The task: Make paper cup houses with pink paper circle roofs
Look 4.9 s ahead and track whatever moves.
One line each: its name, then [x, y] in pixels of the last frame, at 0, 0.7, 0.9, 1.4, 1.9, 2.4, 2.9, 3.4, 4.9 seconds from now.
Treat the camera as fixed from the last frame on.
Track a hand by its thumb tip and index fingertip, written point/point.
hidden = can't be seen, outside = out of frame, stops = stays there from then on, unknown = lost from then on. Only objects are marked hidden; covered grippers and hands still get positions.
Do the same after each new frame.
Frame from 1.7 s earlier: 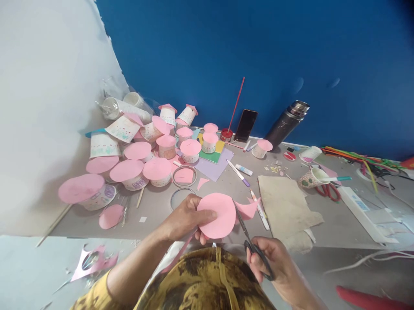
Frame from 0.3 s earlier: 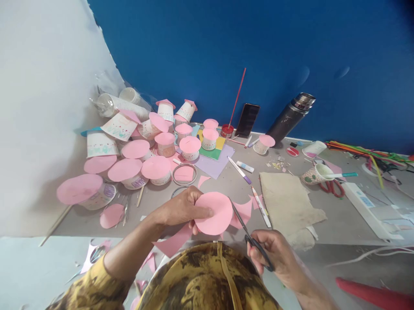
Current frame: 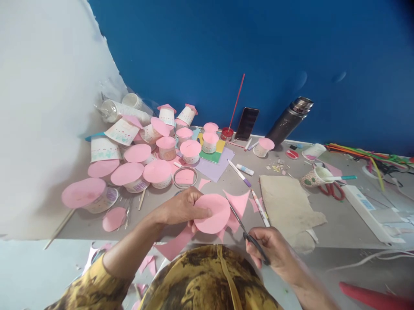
pink paper circle: [212, 214] [197, 197] [188, 207] [195, 227] [238, 240] [266, 238] [247, 232] [223, 224] [233, 178]
black-handled scissors: [246, 232] [236, 223] [239, 234] [271, 292] [265, 208] [295, 215] [293, 227] [255, 193] [280, 190]
pink paper sheet offcut: [199, 229] [207, 235] [209, 249] [243, 290] outside outside [239, 291] [232, 278] hidden
white marker pen: [261, 209] [261, 209] [261, 209] [261, 209] [262, 208] [284, 210] [280, 223] [248, 192] [254, 201]
left hand: [213, 217]/[206, 225] [203, 201]/[199, 207] [194, 209]/[192, 211] [202, 231]/[194, 238] [231, 236]/[229, 238] [261, 239]/[261, 243] unknown
right hand: [243, 242]/[253, 255] [241, 233]/[248, 238] [244, 243]/[251, 249] outside [268, 218]/[268, 216] [286, 218]/[284, 219] [283, 231]/[282, 231] [251, 200]/[253, 203] [283, 197]/[293, 195]

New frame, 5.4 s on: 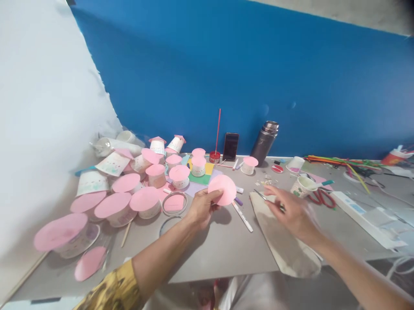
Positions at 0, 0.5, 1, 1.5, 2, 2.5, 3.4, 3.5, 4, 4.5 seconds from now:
left hand: [225, 190]/[224, 191] [214, 184]/[214, 188] [222, 189]/[222, 189] [221, 190]/[222, 196] [220, 192]/[221, 198] [220, 192]/[217, 201] [217, 187]/[213, 198] [217, 188]/[212, 198] [225, 193]/[221, 192] [225, 195]/[221, 194]
right hand: [269, 202]/[261, 189] [224, 194]/[220, 194] [224, 191]/[230, 198] [223, 193]/[223, 192] [224, 193]/[227, 199] [223, 195]/[226, 199] unknown

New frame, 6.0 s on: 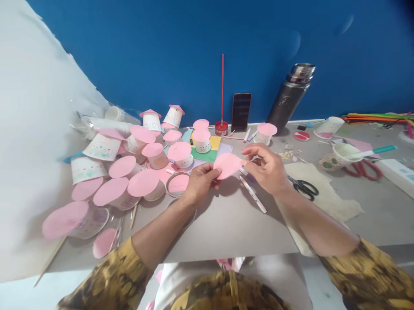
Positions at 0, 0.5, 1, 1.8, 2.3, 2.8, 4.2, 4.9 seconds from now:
pink paper circle: [228, 165] [227, 167] [228, 167] [226, 163] [218, 157] [221, 162] [225, 165] [223, 165]
black-handled scissors: [298, 184] [298, 184] [298, 184] [298, 182] [257, 215] [241, 205] stops
left hand: [225, 170]/[220, 175] [224, 169]/[219, 174] [225, 168]/[219, 173] [223, 165]/[217, 168] [212, 157]/[205, 164] [214, 161]/[210, 167] [219, 162]/[213, 168] [219, 161]/[212, 168]

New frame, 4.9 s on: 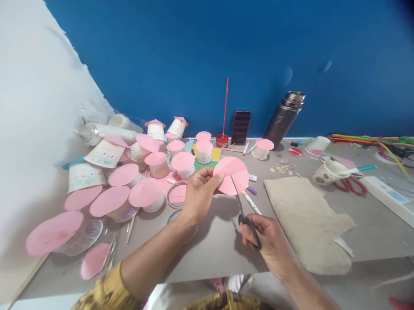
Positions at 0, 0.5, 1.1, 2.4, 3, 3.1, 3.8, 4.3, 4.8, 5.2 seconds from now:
pink paper circle: [230, 176] [230, 177] [231, 178] [232, 177] [233, 182] [232, 180] [230, 182] [228, 185] [222, 182] [225, 187]
black-handled scissors: [244, 217] [243, 218] [243, 217] [298, 202] stops
left hand: [227, 173]/[219, 179] [229, 175]/[227, 179] [230, 176]/[230, 178] [231, 176]/[228, 181] [235, 181]/[229, 178] [234, 181]/[228, 179] [235, 182]/[234, 184] [233, 188]/[230, 181] [230, 180]/[222, 174] [231, 186]/[229, 185]
right hand: [236, 226]/[240, 238] [233, 228]/[241, 240] [234, 227]/[241, 240] [299, 204]/[303, 206] [238, 180]/[242, 185] [238, 181]/[243, 186] [241, 178]/[239, 188] [234, 193]/[244, 200] [230, 193]/[237, 200] [237, 193]/[245, 198]

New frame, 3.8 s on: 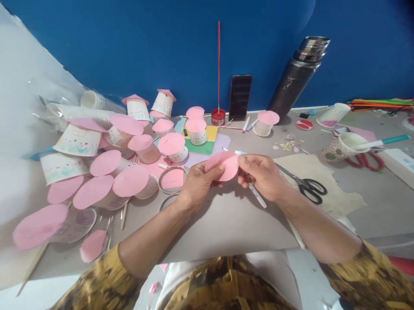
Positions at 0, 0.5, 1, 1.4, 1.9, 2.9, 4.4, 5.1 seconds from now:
pink paper circle: [223, 166] [221, 169] [214, 166] [219, 172] [220, 175] [221, 176] [209, 166] [216, 170]
white and blue glue stick: [247, 157] [247, 157] [247, 157] [247, 157] [247, 157] [247, 157] [236, 161] [233, 162]
left hand: [229, 166]/[228, 167] [227, 172]/[224, 165] [223, 163]/[215, 157] [225, 170]/[223, 169] [230, 169]/[228, 168] [231, 171]/[227, 173] [216, 159]/[214, 162] [216, 168]/[222, 170]
right hand: [234, 161]/[235, 172] [229, 177]/[239, 184] [224, 178]/[232, 185] [232, 176]/[241, 182] [230, 172]/[238, 180] [239, 163]/[240, 170] [241, 165]/[241, 165] [237, 164]/[235, 164]

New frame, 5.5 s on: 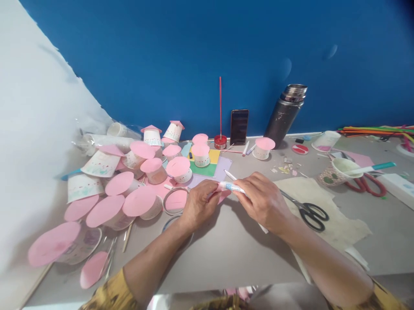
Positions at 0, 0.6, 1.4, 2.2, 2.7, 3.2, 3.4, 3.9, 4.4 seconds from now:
pink paper circle: [223, 193] [214, 191] [217, 195] [219, 196] [224, 200] [224, 197] [223, 198] [221, 194] [224, 184]
white and blue glue stick: [232, 187] [240, 178] [239, 183] [248, 174] [248, 193] [248, 193] [248, 194] [253, 182] [256, 188]
left hand: [219, 191]/[221, 199] [215, 187]/[219, 186] [221, 191]/[221, 194] [225, 192]/[224, 190] [229, 195]/[227, 198] [227, 198]/[228, 197] [226, 196]/[227, 194] [216, 190]/[224, 187] [226, 194]/[230, 182]
right hand: [237, 189]/[232, 190] [243, 181]/[240, 179] [242, 185]/[237, 182] [239, 186]/[242, 182] [228, 192]/[235, 198] [230, 188]/[235, 194] [229, 188]/[234, 192] [233, 187]/[239, 199] [229, 186]/[234, 195]

